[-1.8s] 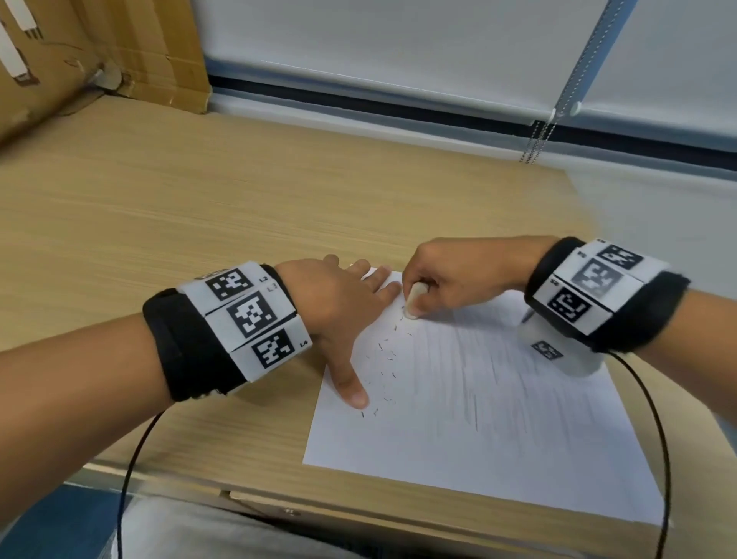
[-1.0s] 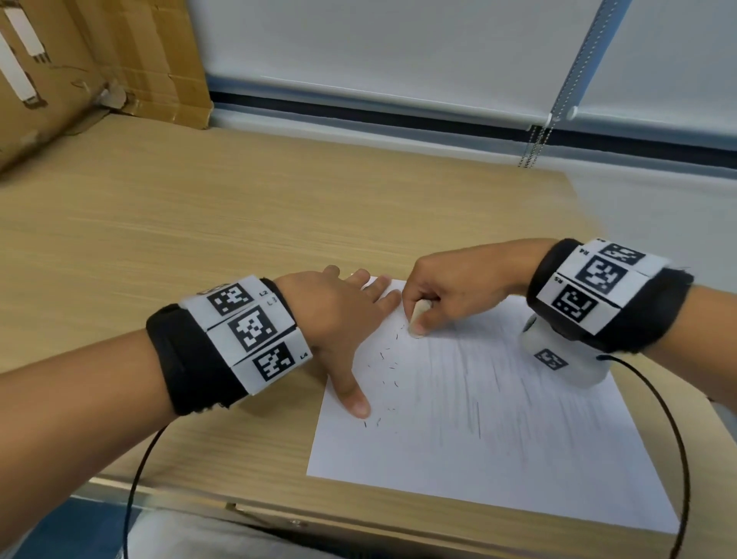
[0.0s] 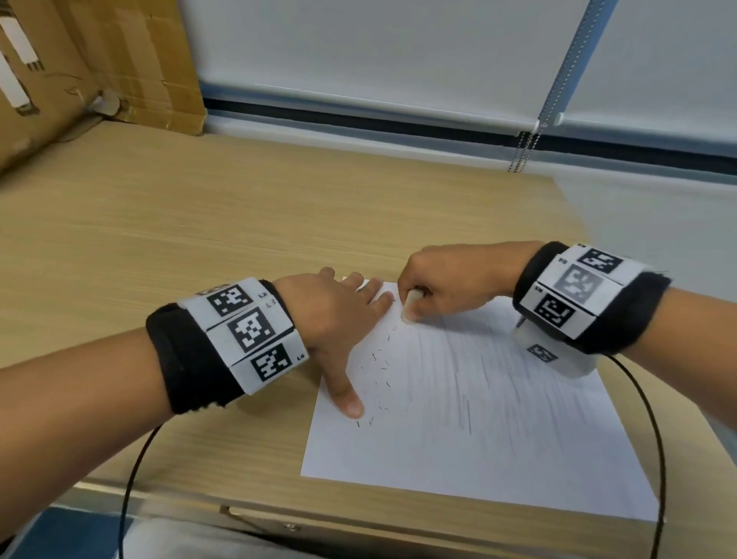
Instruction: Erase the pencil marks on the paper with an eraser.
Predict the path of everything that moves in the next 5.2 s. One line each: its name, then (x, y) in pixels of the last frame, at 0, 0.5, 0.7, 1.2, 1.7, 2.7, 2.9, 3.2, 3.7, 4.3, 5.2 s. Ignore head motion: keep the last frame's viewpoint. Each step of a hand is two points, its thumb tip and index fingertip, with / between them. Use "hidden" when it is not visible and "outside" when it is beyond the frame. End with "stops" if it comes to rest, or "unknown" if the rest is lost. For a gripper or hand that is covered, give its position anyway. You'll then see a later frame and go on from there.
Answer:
small white eraser: (411, 304) (416, 337) (415, 321) (419, 352) (412, 399) (412, 326) (422, 362) (416, 315) (509, 388) (514, 443) (514, 445)
left hand: (355, 414)/(392, 286) (352, 415)/(400, 293) (352, 415)/(406, 294) (351, 416)/(406, 299) (351, 414)/(406, 297) (353, 415)/(393, 292) (353, 414)/(390, 288) (353, 414)/(387, 289) (356, 416)/(377, 292) (398, 531)/(447, 383) (405, 383)/(391, 303)
right hand: (404, 310)/(427, 316) (409, 338)/(432, 343) (411, 321)/(433, 327) (410, 359)/(432, 361) (409, 396)/(433, 398) (411, 328)/(434, 335) (419, 365)/(442, 365) (418, 311)/(440, 317) (491, 386)/(514, 410) (497, 452)/(505, 453) (503, 456)/(508, 462)

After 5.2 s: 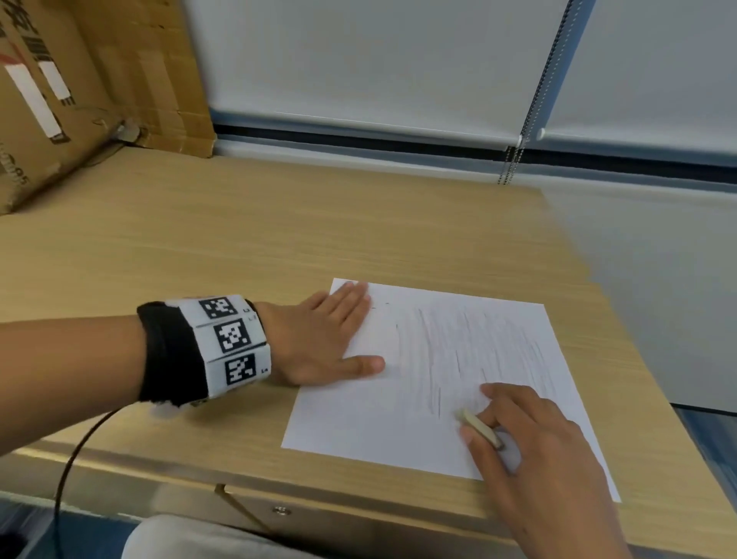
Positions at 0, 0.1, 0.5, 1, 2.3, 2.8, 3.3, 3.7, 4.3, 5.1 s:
small white eraser: (480, 428) (481, 428) (482, 428) (481, 427) (396, 307) (393, 294) (394, 292) (399, 328) (396, 343) (397, 295)
left hand: (382, 372)/(375, 303) (402, 409)/(414, 329) (386, 352)/(385, 291) (377, 440)/(399, 358) (369, 360)/(390, 289) (367, 370)/(389, 284) (359, 385)/(387, 285) (357, 388)/(388, 293) (357, 389)/(385, 294) (359, 387)/(387, 287)
right hand: (469, 436)/(476, 444) (469, 436)/(474, 444) (470, 432)/(475, 444) (464, 430)/(476, 441) (390, 309)/(395, 314) (392, 298)/(408, 302) (395, 300)/(409, 302) (396, 334)/(411, 333) (393, 351)/(413, 346) (390, 307)/(409, 304)

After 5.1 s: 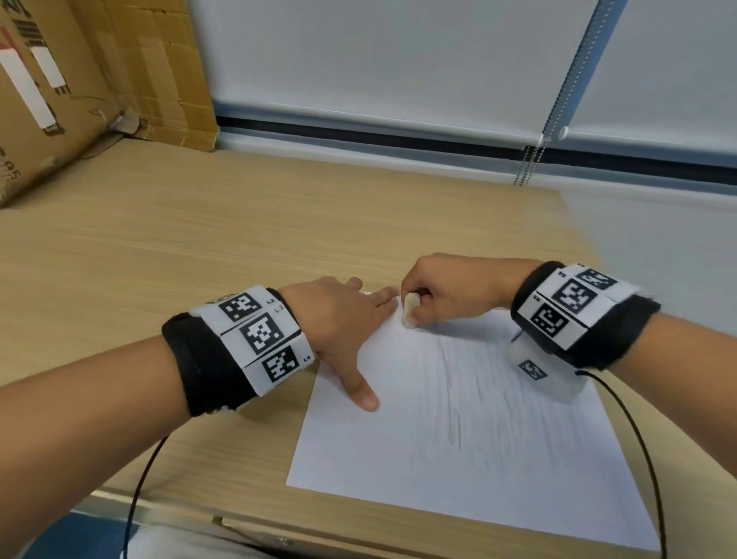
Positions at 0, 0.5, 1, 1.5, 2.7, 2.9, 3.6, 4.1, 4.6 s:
small white eraser: (411, 309) (419, 304) (420, 316) (424, 354) (411, 296) (409, 306) (427, 319) (429, 347) (424, 400)
left hand: (370, 410)/(399, 297) (370, 407)/(405, 300) (369, 407)/(414, 300) (369, 409)/(409, 304) (368, 413)/(388, 300) (368, 416)/(390, 303) (370, 408)/(423, 309) stops
right hand: (403, 322)/(424, 318) (413, 316)/(430, 314) (414, 331)/(428, 330) (424, 363)/(443, 364) (405, 304)/(428, 307) (400, 314)/(424, 316) (419, 332)/(435, 335) (421, 362)/(440, 362) (420, 406)/(445, 406)

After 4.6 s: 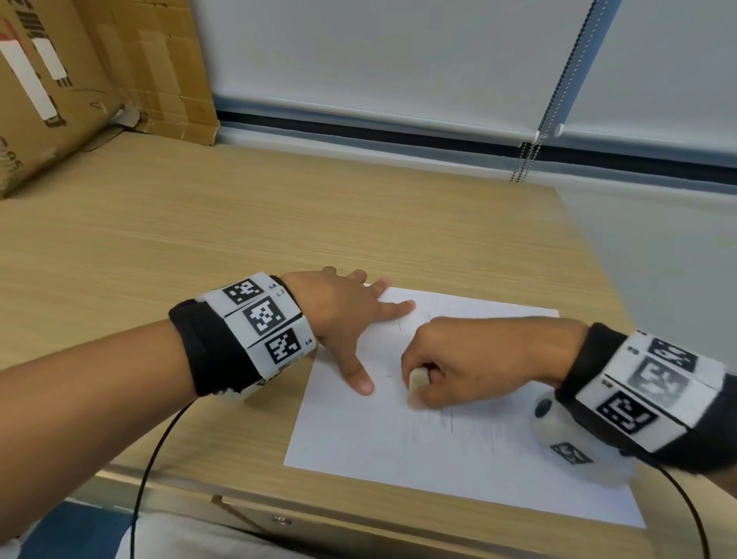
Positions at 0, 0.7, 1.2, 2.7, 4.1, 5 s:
small white eraser: (418, 385) (413, 381) (412, 417) (428, 372) (438, 382) (435, 321)
right hand: (414, 390)/(439, 391) (407, 393)/(431, 391) (407, 419)/(432, 419) (413, 379)/(451, 382) (428, 388)/(463, 385) (421, 325)/(453, 327)

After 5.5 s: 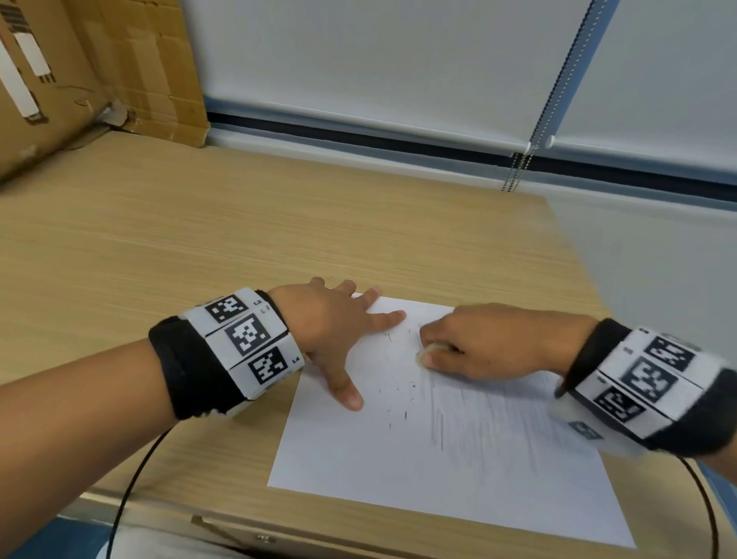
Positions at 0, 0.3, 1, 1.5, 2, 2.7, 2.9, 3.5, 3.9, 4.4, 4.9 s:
small white eraser: (431, 353) (429, 363) (423, 369) (423, 342) (426, 318) (424, 323) (428, 352) (430, 336) (432, 370) (435, 353) (429, 374)
left hand: (350, 408)/(405, 308) (349, 409)/(404, 309) (350, 409)/(404, 309) (349, 410)/(404, 310) (350, 409)/(403, 309) (349, 408)/(404, 310) (349, 409)/(404, 310) (348, 409)/(403, 309) (347, 409)/(403, 310) (356, 407)/(400, 326) (392, 443)/(421, 333)
right hand: (417, 357)/(451, 365) (416, 368)/(453, 373) (411, 372)/(447, 378) (409, 346)/(443, 350) (412, 323)/(443, 330) (419, 325)/(443, 332) (426, 351)/(454, 355) (434, 334)/(452, 337) (438, 362)/(456, 367) (440, 350)/(461, 358) (424, 372)/(448, 373)

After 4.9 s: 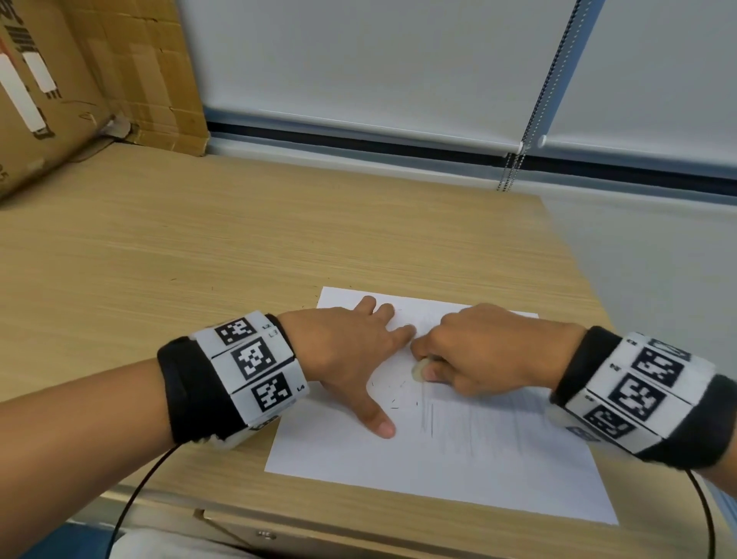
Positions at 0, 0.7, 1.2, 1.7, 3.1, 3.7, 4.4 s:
small white eraser: (421, 369) (427, 376) (427, 429) (424, 348) (424, 339) (427, 358) (431, 418)
left hand: (386, 436)/(415, 330) (385, 434)/(405, 330) (385, 435)/(390, 327) (384, 435)/(386, 329) (386, 437)/(399, 321) (383, 433)/(411, 315) (380, 434)/(414, 316)
right hand: (416, 367)/(440, 367) (423, 377)/(451, 382) (425, 425)/(454, 428) (423, 344)/(445, 350) (424, 337)/(449, 343) (423, 356)/(455, 363) (425, 407)/(457, 410)

